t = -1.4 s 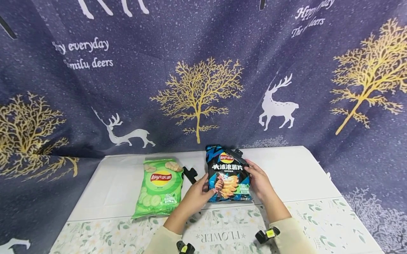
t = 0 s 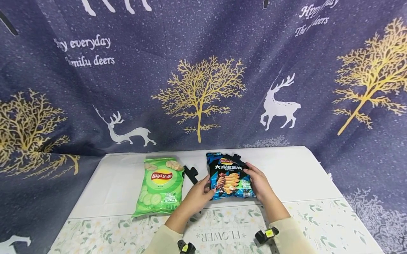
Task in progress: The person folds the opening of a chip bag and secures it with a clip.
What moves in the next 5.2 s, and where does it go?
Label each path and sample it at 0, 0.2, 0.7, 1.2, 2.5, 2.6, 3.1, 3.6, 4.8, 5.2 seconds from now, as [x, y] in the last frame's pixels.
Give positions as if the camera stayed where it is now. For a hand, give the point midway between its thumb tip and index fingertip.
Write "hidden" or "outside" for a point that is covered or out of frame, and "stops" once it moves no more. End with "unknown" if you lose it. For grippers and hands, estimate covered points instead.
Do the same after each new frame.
left hand: [211, 182] [211, 182] [209, 180] [208, 178] [203, 175] [203, 174] [199, 171] [191, 168] [160, 166] [150, 167]
right hand: [244, 167] [244, 166] [245, 165] [246, 163] [238, 163] [237, 164] [232, 166] [227, 168] [209, 172] [203, 176]

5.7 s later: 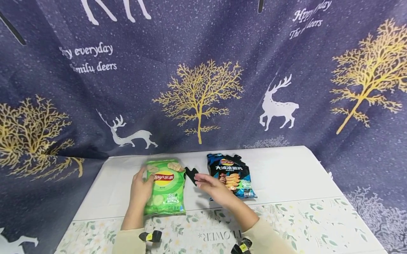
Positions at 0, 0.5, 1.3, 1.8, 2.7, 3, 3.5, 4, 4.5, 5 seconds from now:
green Lay's chip bag: [165, 187] [165, 187] [165, 187] [165, 186] [165, 185] [165, 183] [167, 178] [169, 173] [171, 170] [174, 171]
left hand: [146, 172] [148, 174] [149, 175] [148, 175] [148, 172] [147, 171] [148, 166] [150, 164] [152, 164] [155, 164]
right hand: [196, 180] [189, 184] [182, 191] [181, 192] [183, 191] [184, 189] [185, 184] [188, 180] [191, 176] [194, 175]

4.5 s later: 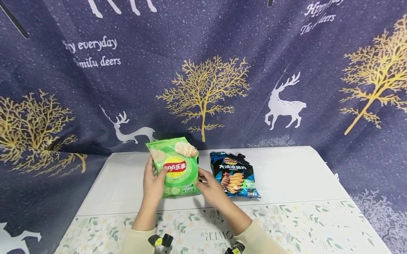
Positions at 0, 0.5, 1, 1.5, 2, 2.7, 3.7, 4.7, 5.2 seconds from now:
green Lay's chip bag: [174, 169] [177, 169] [181, 172] [180, 173] [180, 173] [183, 175] stops
left hand: [156, 162] [158, 162] [162, 162] [155, 159] [158, 157] [185, 148] [188, 151] [183, 151] [183, 152]

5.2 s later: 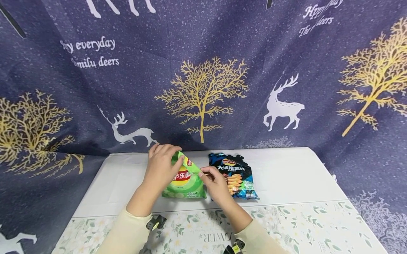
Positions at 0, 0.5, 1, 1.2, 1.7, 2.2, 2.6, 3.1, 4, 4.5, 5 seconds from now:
green Lay's chip bag: [182, 176] [181, 177] [180, 177] [179, 177] [175, 176] [168, 177] stops
left hand: [182, 153] [180, 154] [178, 154] [177, 155] [169, 155] [162, 157] stops

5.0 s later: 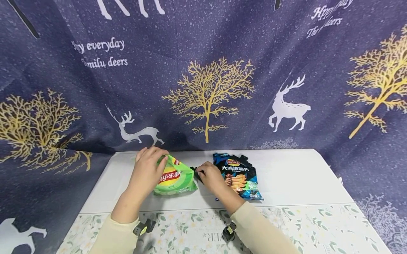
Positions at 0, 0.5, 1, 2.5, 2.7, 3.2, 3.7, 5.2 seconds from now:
green Lay's chip bag: [172, 176] [174, 176] [178, 177] [183, 177] stops
black bag clip: [196, 173] [199, 171] [201, 168] [201, 164] [200, 164] [199, 165] [198, 166] [193, 166]
left hand: [166, 157] [168, 157] [174, 157] [181, 157] stops
right hand: [195, 173] [200, 166] [204, 165] [205, 163] [205, 163] [203, 165] [203, 165] [198, 165]

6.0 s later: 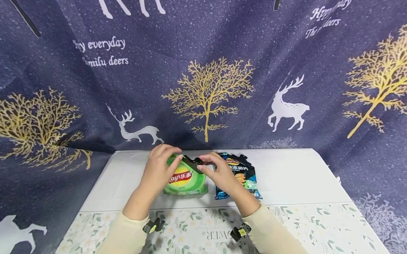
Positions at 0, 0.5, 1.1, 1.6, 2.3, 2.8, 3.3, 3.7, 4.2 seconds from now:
green Lay's chip bag: [181, 176] [180, 176] [180, 176] [180, 175] [181, 175] [180, 173] [180, 170] stops
black bag clip: [193, 164] [193, 163] [193, 162] [193, 162] [194, 162] [194, 160] [195, 156] stops
left hand: [181, 155] [167, 147] [153, 152] [157, 159] [163, 166] [166, 166] [168, 167] stops
right hand: [197, 163] [197, 162] [198, 163] [198, 169] stops

